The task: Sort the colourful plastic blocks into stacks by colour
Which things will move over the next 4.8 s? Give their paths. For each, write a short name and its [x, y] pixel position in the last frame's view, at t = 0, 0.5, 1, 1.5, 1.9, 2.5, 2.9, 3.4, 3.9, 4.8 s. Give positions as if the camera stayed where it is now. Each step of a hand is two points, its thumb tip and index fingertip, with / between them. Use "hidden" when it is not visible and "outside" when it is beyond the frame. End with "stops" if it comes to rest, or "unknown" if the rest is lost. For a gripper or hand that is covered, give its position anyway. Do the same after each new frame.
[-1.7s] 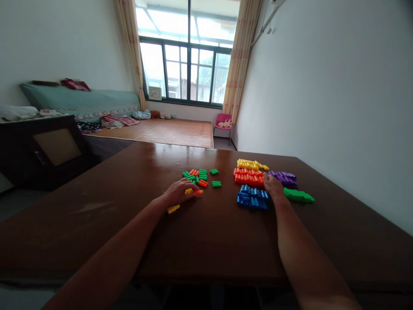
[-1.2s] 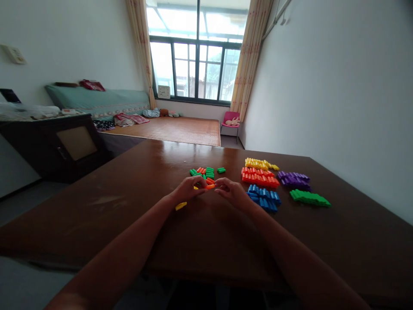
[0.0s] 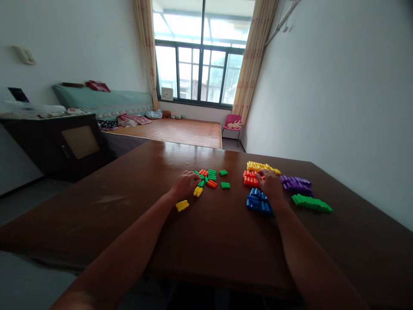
orange plastic block: [212, 184] [211, 185] [215, 199] [217, 198] [216, 198] [266, 175] hidden hidden hidden hidden
orange plastic block: [203, 172] [203, 172] [203, 172] [203, 172] [203, 172] [203, 172] [203, 172] [203, 172] [207, 173] [234, 172]
left hand: [200, 182]/[201, 182] [205, 189]/[208, 190] [205, 190]/[208, 191] [203, 188]/[206, 189] [201, 187]/[204, 187] [201, 186]/[204, 187] [200, 184]/[202, 184] [198, 180]/[199, 183] [206, 172]/[205, 169] [206, 178]/[206, 174]
right hand: [255, 175]/[256, 174] [214, 197]/[210, 188] [217, 199]/[211, 197] [219, 200]/[214, 199] [218, 202]/[212, 197] [262, 176]/[263, 172] [254, 179]/[252, 175] [225, 192]/[221, 192] [223, 194]/[220, 196] [240, 176]/[240, 173]

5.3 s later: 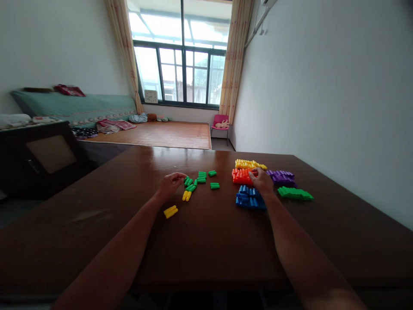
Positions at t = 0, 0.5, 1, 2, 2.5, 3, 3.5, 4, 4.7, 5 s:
green plastic block: [214, 185] [214, 185] [213, 186] [286, 191] [297, 200] [292, 202] stops
green plastic block: [190, 188] [190, 188] [197, 194] [194, 190] [194, 190] [194, 190] [204, 198] [223, 205] [302, 203] [301, 203]
yellow plastic block: [187, 195] [187, 195] [189, 192] [185, 187] stops
left hand: [185, 180]/[186, 178] [194, 192]/[194, 186] [189, 196]/[198, 195] [189, 193]/[194, 191] [186, 191]/[191, 185] [184, 189]/[187, 187] stops
right hand: [251, 173]/[253, 173] [243, 172]/[242, 170] [215, 189]/[211, 184] [284, 195]/[284, 192] [297, 200]/[298, 196] [202, 201]/[196, 192] [202, 204]/[199, 201] [225, 207]/[221, 203] [303, 207]/[301, 200] [309, 208]/[305, 200]

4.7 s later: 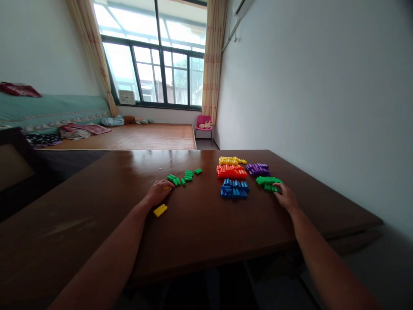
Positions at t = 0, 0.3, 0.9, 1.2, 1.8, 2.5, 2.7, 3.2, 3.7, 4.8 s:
green plastic block: [188, 178] [188, 178] [188, 178] [188, 179] [192, 185] [192, 190] [191, 191] [189, 190] [189, 191] [285, 190]
green plastic block: [176, 182] [176, 182] [176, 182] [176, 182] [176, 187] [180, 191] [179, 187] [183, 192] [183, 191] [280, 189]
left hand: [171, 189]/[174, 188] [170, 189]/[174, 189] [170, 190]/[173, 181] [170, 188]/[173, 181] [174, 190]/[178, 183] [178, 194]/[185, 187] [182, 191]/[182, 186] [180, 192]/[185, 191] [177, 186]/[180, 185] [169, 184]/[170, 183]
right hand: [275, 192]/[274, 186] [280, 192]/[276, 186] [197, 191]/[191, 184] [192, 185]/[187, 180] [192, 188]/[193, 185] [197, 194]/[191, 188] [195, 195]/[192, 188] [190, 197]/[187, 186] [187, 196]/[185, 187] [284, 193]/[282, 187]

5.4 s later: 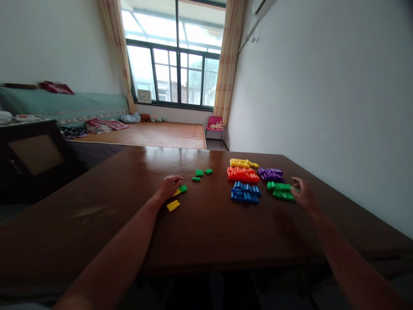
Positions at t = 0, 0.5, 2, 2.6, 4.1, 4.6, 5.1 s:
green plastic block: [199, 173] [199, 174] [204, 186] [202, 185] [203, 188] [218, 184] [294, 194]
green plastic block: [196, 179] [196, 179] [193, 181] [196, 184] [198, 188] [210, 184] [288, 193]
left hand: [180, 181]/[183, 181] [180, 182]/[183, 181] [190, 185]/[193, 181] [192, 187]/[196, 181] [185, 183]/[189, 181] [180, 182]/[184, 180] [182, 182]/[183, 181]
right hand: [289, 187]/[288, 179] [199, 180]/[196, 175] [203, 189]/[201, 181] [198, 189]/[196, 184] [199, 192]/[197, 186] [213, 190]/[208, 180] [292, 198]/[287, 190]

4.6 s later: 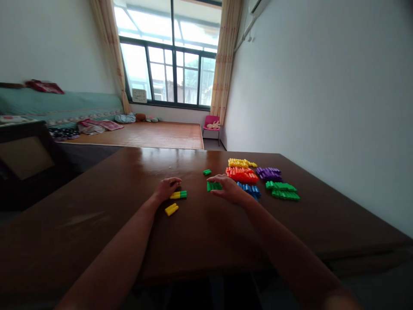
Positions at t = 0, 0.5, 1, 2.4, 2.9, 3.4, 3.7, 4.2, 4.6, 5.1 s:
green plastic block: [207, 172] [207, 172] [207, 172] [207, 172] [207, 172] [197, 177] [200, 183] [204, 183] stops
green plastic block: [217, 186] [294, 194] [286, 191] hidden hidden hidden hidden hidden hidden hidden
green plastic block: [210, 186] [288, 193] [280, 190] hidden hidden hidden hidden hidden hidden hidden
green plastic block: [183, 195] [183, 195] [183, 195] [190, 194] [192, 190] [195, 189] [202, 190] [206, 189] [204, 189] [196, 190]
yellow plastic block: [175, 195] [175, 195] [175, 195] [182, 191] [182, 191] [180, 187] [179, 184] [177, 179] stops
left hand: [179, 184]/[182, 183] [180, 185]/[181, 184] [180, 185]/[181, 184] [184, 196]/[190, 190] [185, 196]/[189, 189] [178, 188]/[185, 186] stops
right hand: [212, 193]/[207, 182] [291, 199]/[286, 190] [284, 196]/[279, 185] [204, 192]/[202, 182] [190, 192]/[189, 186] [196, 180]/[194, 177] [202, 185]/[198, 185] [207, 182]/[205, 182] [203, 193]/[206, 187] [200, 181]/[203, 182]

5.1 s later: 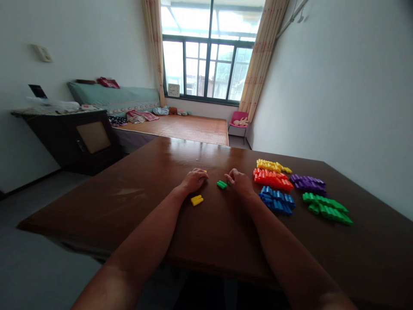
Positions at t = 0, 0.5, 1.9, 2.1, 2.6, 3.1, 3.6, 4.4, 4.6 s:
green plastic block: [228, 182] [226, 184] [228, 187] [244, 197] [365, 210] [358, 208] hidden hidden hidden
green plastic block: [221, 184] [221, 185] [218, 189] [220, 196] [337, 205] [333, 204] hidden hidden hidden
right hand: [227, 176]/[230, 177] [225, 181]/[222, 176] [219, 194]/[214, 186] [223, 203]/[217, 192] [339, 212]/[331, 200] [340, 213]/[331, 195] [353, 206]/[344, 200] [334, 209]/[323, 197] [315, 197]/[307, 187]

